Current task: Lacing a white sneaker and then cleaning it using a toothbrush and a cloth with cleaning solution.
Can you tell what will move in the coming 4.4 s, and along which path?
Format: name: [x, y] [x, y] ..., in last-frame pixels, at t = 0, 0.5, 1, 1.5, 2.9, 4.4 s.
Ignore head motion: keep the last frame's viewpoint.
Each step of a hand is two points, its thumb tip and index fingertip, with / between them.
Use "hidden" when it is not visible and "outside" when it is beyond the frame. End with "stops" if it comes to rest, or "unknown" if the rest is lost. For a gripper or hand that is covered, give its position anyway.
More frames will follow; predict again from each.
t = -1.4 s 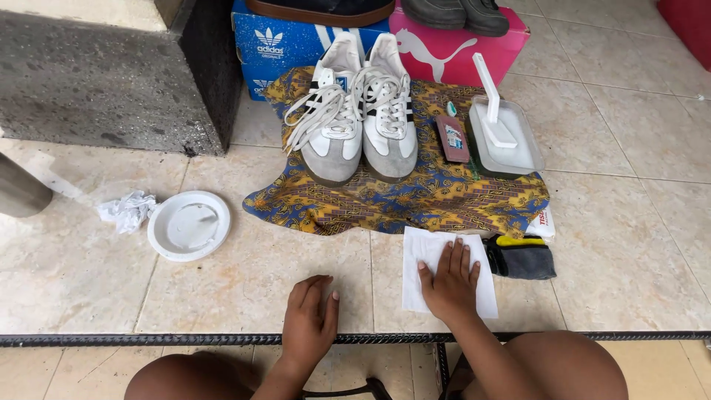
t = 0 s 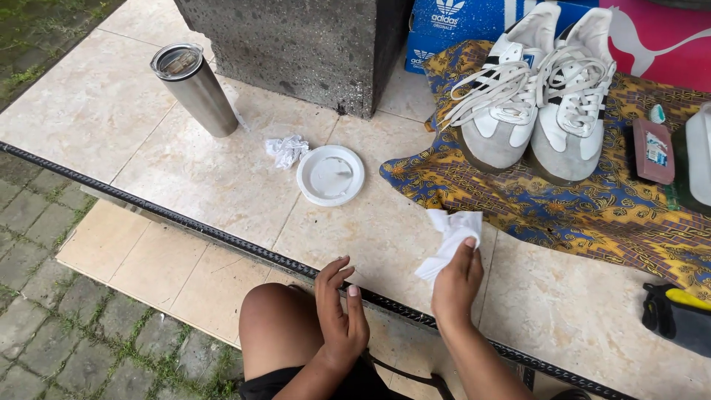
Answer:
white paper tissue: [451, 242] [367, 230] [284, 216] [266, 213] [387, 256] [466, 265]
left hand: [350, 288]/[354, 270] [329, 281]/[331, 259] [247, 277]/[245, 254] [295, 237]/[284, 210] [398, 282]/[396, 247] [477, 297]/[476, 258]
right hand: [472, 240]/[447, 243] [335, 254]/[329, 221] [251, 245]/[250, 210] [305, 228]/[292, 216] [416, 218]/[406, 209] [660, 307]/[652, 289]

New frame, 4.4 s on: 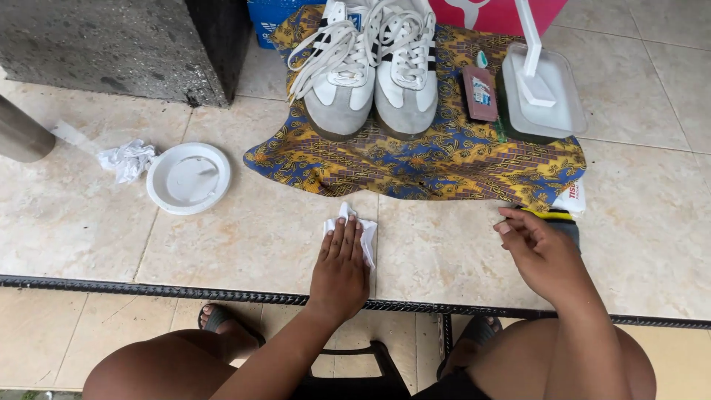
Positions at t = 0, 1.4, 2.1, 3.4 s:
white paper tissue: [351, 234] [246, 278] [199, 258] hidden
left hand: [368, 262]/[358, 225] [248, 272]/[239, 257] [176, 288]/[164, 269] [16, 310]/[20, 304]
right hand: [503, 227]/[498, 212] [262, 277]/[243, 257] [210, 253]/[201, 249] [156, 239]/[142, 241]

